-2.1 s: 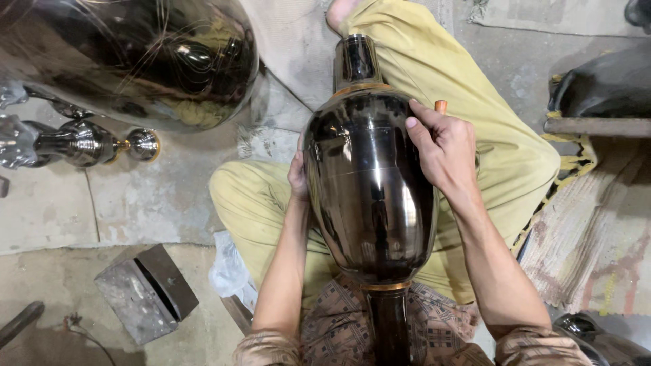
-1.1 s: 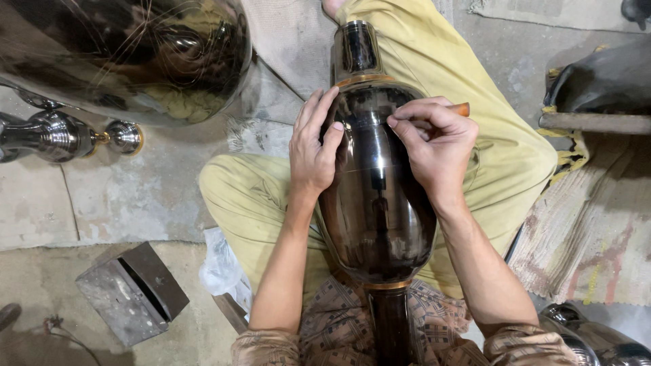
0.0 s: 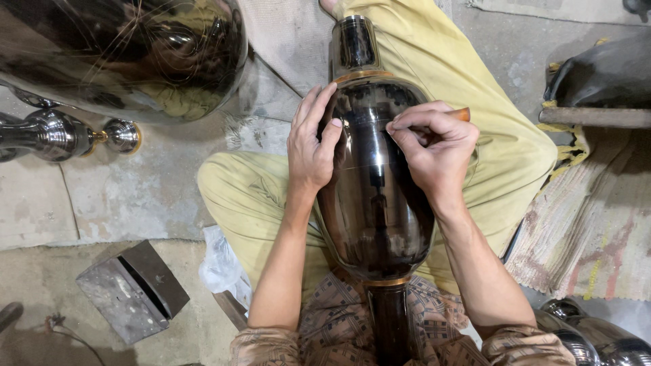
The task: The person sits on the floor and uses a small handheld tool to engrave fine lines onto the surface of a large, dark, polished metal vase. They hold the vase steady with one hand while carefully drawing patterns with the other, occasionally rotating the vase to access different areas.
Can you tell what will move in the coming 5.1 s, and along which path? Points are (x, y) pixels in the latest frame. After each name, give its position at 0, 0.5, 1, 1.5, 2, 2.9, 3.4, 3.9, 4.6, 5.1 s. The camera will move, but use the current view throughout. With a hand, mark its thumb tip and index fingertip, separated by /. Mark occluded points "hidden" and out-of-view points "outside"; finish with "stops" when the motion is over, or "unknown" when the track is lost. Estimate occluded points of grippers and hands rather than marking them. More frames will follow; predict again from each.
orange-handled engraving tool: (429, 121) (431, 122) (431, 127) (432, 137) (432, 146) (455, 115) (445, 106) (442, 113) (431, 113) (431, 117)
left hand: (337, 119)/(331, 85) (337, 119)/(330, 85) (336, 119)/(330, 85) (336, 119)/(330, 84) (336, 118)/(329, 84) (322, 109)/(313, 89) (289, 130)/(302, 108) (319, 129)/(313, 97) (347, 133)/(333, 92) (348, 133)/(333, 93)
right hand: (393, 127)/(396, 124) (394, 127)/(396, 125) (395, 132)/(398, 131) (395, 142)/(398, 141) (394, 151)/(399, 150) (453, 109)/(437, 120) (425, 109)/(421, 105) (413, 121)/(425, 89) (396, 118)/(399, 112) (397, 121)/(398, 117)

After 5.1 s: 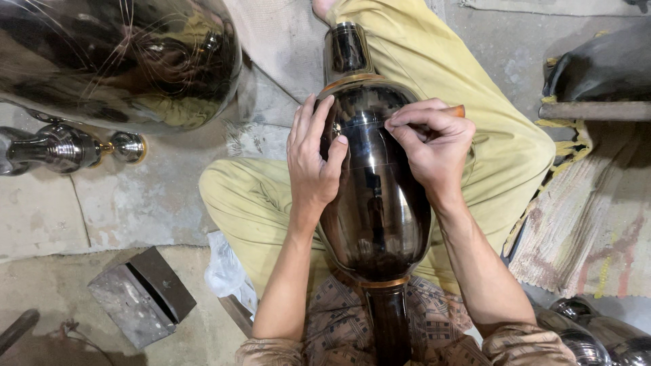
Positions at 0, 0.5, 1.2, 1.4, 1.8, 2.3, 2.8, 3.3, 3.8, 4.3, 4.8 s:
orange-handled engraving tool: (426, 118) (427, 122) (427, 127) (427, 129) (428, 127) (429, 134) (431, 146) (433, 152) (442, 117) (432, 110) (442, 115)
left hand: (344, 137)/(328, 97) (343, 137)/(328, 97) (343, 137)/(328, 97) (343, 136)/(328, 96) (342, 137)/(327, 96) (343, 137)/(328, 96) (343, 136)/(328, 97) (343, 134)/(328, 95) (318, 126)/(299, 101) (288, 144)/(300, 118) (325, 134)/(319, 100)
right hand: (392, 123)/(394, 119) (394, 127)/(395, 123) (394, 130)/(396, 128) (394, 134)/(397, 132) (394, 132)/(397, 128) (395, 140)/(398, 137) (396, 150)/(400, 150) (397, 156)/(400, 156) (430, 104)/(417, 124) (409, 115)/(409, 99) (413, 124)/(423, 90)

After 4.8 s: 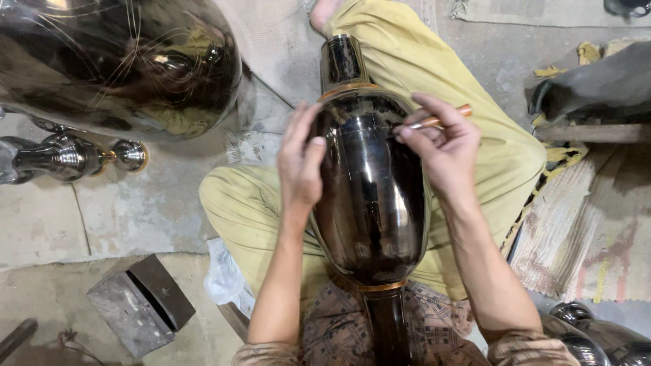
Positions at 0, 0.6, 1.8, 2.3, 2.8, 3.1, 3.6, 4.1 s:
orange-handled engraving tool: (432, 121) (422, 117) (422, 126) (423, 135) (425, 145) (425, 152) (454, 130) (440, 132)
left hand: (320, 141)/(313, 108) (315, 144)/(324, 106) (318, 143)/(324, 105) (319, 142)/(323, 105) (319, 142)/(324, 105) (317, 141)/(323, 105) (302, 130)/(295, 109) (288, 152)/(302, 130)
right hand: (405, 130)/(413, 98) (387, 123)/(392, 115) (390, 132)/(393, 133) (390, 140)/(394, 142) (392, 151)/(397, 153) (392, 158)/(397, 160) (445, 117)/(431, 122) (415, 128)/(418, 119)

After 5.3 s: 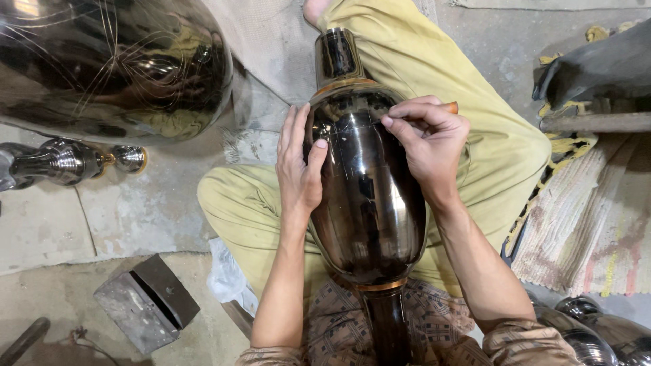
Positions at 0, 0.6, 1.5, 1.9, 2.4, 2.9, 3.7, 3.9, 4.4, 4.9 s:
orange-handled engraving tool: (421, 114) (420, 114) (419, 118) (419, 125) (421, 132) (423, 143) (457, 130) (437, 124) (440, 119) (424, 113)
right hand: (386, 120)/(391, 113) (387, 120)/(389, 115) (387, 124)/(388, 121) (388, 131)/(391, 129) (389, 140)/(392, 139) (392, 150)/(395, 150) (443, 118)/(429, 123) (426, 111)/(414, 131) (414, 120)/(412, 104) (391, 120)/(398, 98)

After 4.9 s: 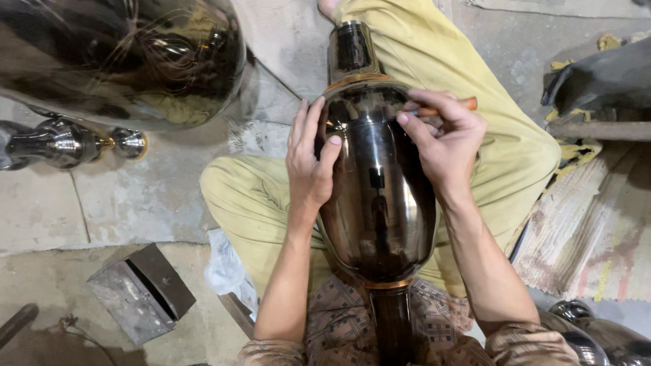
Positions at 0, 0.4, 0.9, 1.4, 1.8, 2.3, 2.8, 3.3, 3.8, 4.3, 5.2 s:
orange-handled engraving tool: (436, 110) (435, 109) (434, 110) (434, 114) (433, 119) (433, 129) (434, 131) (434, 141) (435, 148) (444, 121) (456, 124)
left hand: (338, 136)/(319, 98) (336, 136)/(317, 99) (334, 136)/(316, 98) (334, 135)/(316, 98) (333, 135)/(316, 98) (333, 135)/(316, 98) (333, 135)/(316, 98) (333, 134)/(316, 98) (333, 134)/(316, 97) (320, 131)/(300, 103) (295, 141)/(287, 108)
right hand: (402, 116)/(411, 93) (397, 115)/(406, 101) (396, 115)/(401, 110) (398, 119)/(400, 113) (399, 127)/(401, 123) (399, 136)/(402, 134) (400, 137)/(403, 134) (401, 150)/(403, 149) (401, 156)/(403, 155) (433, 104)/(421, 129) (426, 131)/(433, 97)

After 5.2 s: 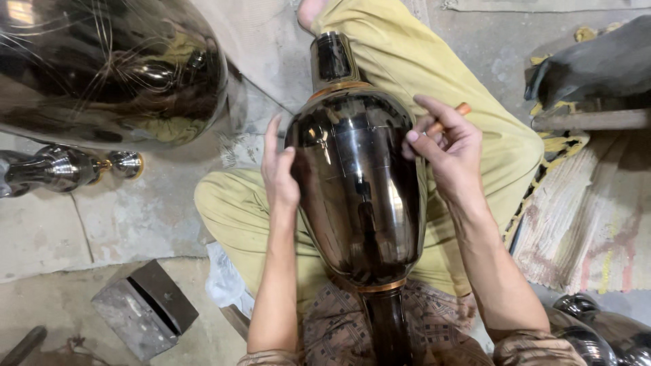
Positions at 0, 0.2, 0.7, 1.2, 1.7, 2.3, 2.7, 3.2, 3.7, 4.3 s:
orange-handled engraving tool: (440, 125) (421, 118) (419, 115) (420, 117) (419, 120) (421, 131) (423, 141) (424, 152) (447, 140) (441, 133)
left hand: (287, 151)/(278, 119) (326, 142)/(309, 106) (327, 139)/(309, 102) (326, 137)/(308, 101) (326, 137)/(308, 101) (325, 138)/(308, 102) (325, 137)/(308, 102) (325, 137)/(308, 102) (315, 136)/(298, 107) (281, 145)/(301, 129)
right hand: (411, 134)/(416, 101) (390, 126)/(400, 92) (386, 120)/(389, 108) (386, 123)/(387, 117) (387, 127)/(389, 122) (388, 137)/(390, 137) (390, 145)/(392, 146) (392, 156)/(393, 158) (428, 145)/(429, 137) (418, 135)/(423, 135)

